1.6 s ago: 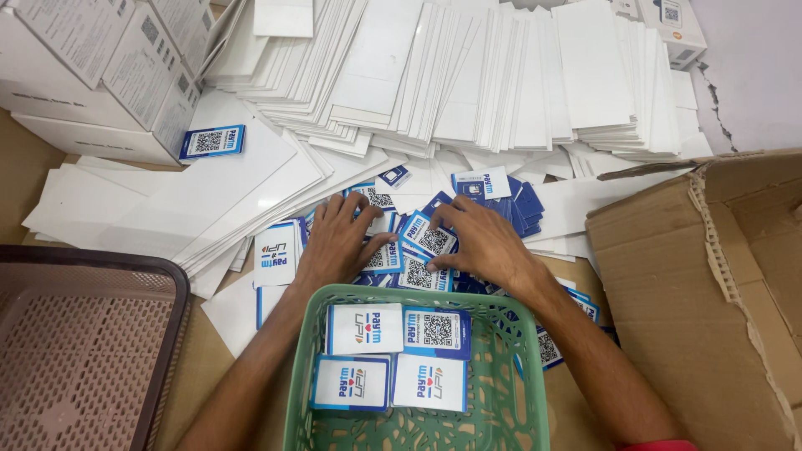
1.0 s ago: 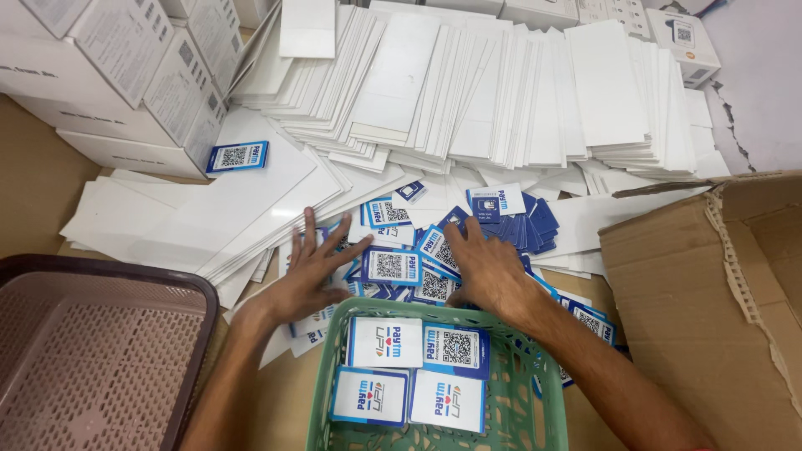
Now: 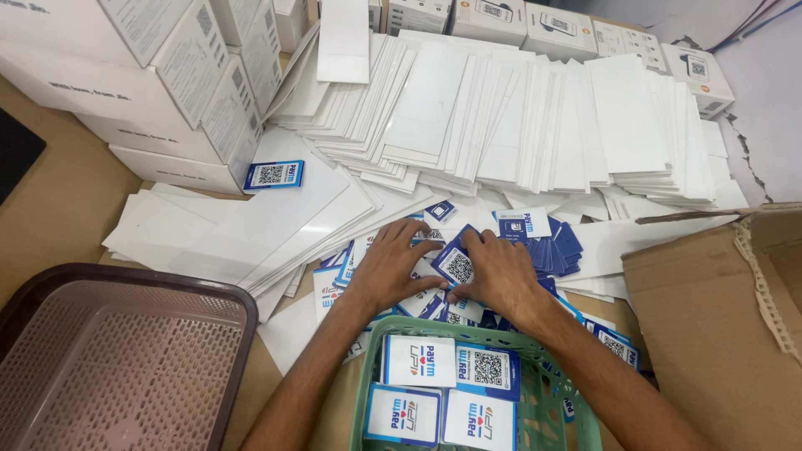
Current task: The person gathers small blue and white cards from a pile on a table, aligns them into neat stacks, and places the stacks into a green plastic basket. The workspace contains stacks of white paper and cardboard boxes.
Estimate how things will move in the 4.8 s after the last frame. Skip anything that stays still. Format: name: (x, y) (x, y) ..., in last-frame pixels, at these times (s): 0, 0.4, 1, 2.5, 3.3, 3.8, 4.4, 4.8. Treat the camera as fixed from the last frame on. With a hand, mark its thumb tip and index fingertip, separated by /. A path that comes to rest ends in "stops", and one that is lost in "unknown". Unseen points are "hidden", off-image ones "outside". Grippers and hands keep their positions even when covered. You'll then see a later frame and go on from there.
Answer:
stack of blue and white Paytm cards: (451, 263) (454, 257) (444, 257) (441, 257) (435, 258) (439, 233) (446, 214) (444, 225)
left hand: (443, 288)/(439, 247) (449, 262)/(435, 248) (426, 295)/(427, 220) (414, 275)/(408, 228) (407, 279)/(408, 233) (426, 257)/(419, 208) (450, 243)/(447, 195) (452, 256)/(450, 204)
right hand: (450, 305)/(465, 245) (448, 302)/(469, 252) (455, 296)/(473, 246) (471, 295)/(475, 248) (475, 296)/(459, 244) (466, 277)/(483, 224) (448, 230)/(462, 185) (442, 249)/(449, 196)

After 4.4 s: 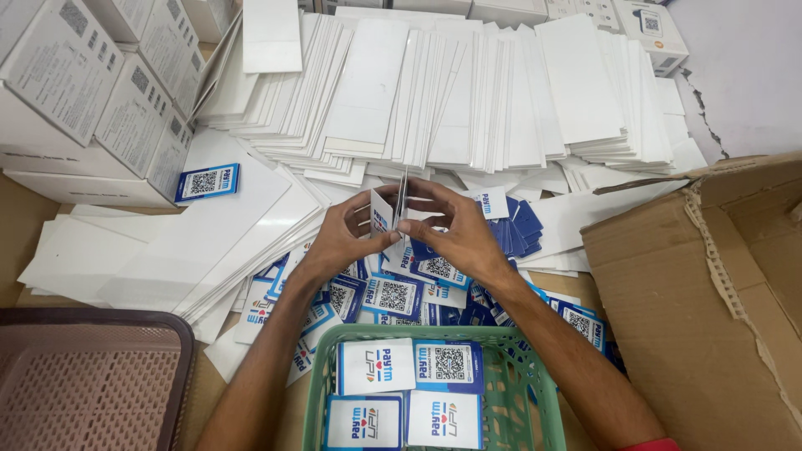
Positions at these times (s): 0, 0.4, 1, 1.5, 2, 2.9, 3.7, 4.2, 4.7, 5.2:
stack of blue and white Paytm cards: (395, 210) (394, 222) (400, 222) (404, 217) (406, 220) (404, 225) (405, 225) (399, 230) (449, 300) (476, 398)
left hand: (399, 242)/(396, 189) (404, 256)/(401, 197) (403, 260)/(405, 202) (407, 268)/(392, 172) (412, 266)/(399, 180) (412, 260)/(414, 197) (414, 265)/(389, 178) (415, 260)/(408, 190) (421, 338)/(435, 266) (447, 439)/(462, 371)
right hand: (396, 229)/(410, 177) (392, 249)/(397, 190) (388, 265)/(402, 195) (390, 256)/(406, 193) (394, 258)/(400, 181) (395, 255)/(400, 203) (394, 257)/(401, 199) (396, 260)/(399, 196) (458, 340)/(457, 261) (485, 441)/(486, 360)

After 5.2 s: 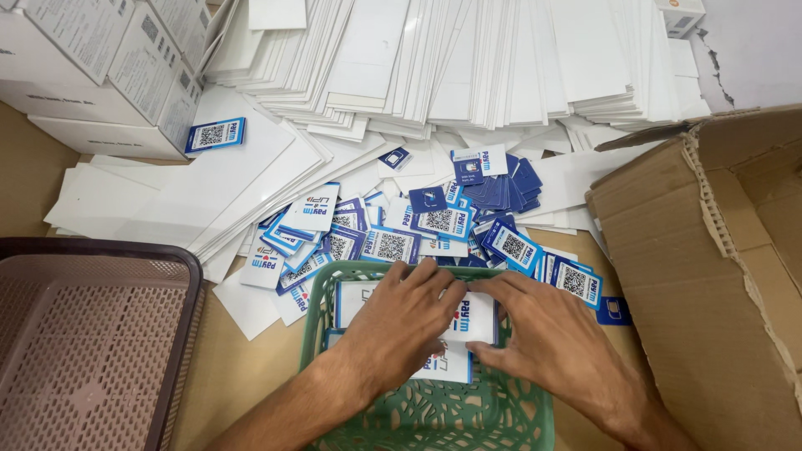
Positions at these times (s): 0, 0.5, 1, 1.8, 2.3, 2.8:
stack of blue and white Paytm cards: (464, 317) (443, 304) (439, 296) stops
left hand: (435, 354)/(451, 292) (386, 322)/(406, 290) (384, 334)/(404, 286) (399, 321)/(407, 283) (357, 217)/(339, 204) (335, 227)/(310, 193)
right hand: (469, 351)/(474, 283) (454, 334)/(456, 280) (452, 325)/(455, 291) (448, 322)/(443, 290) (430, 246)/(437, 233) (351, 220)/(371, 186)

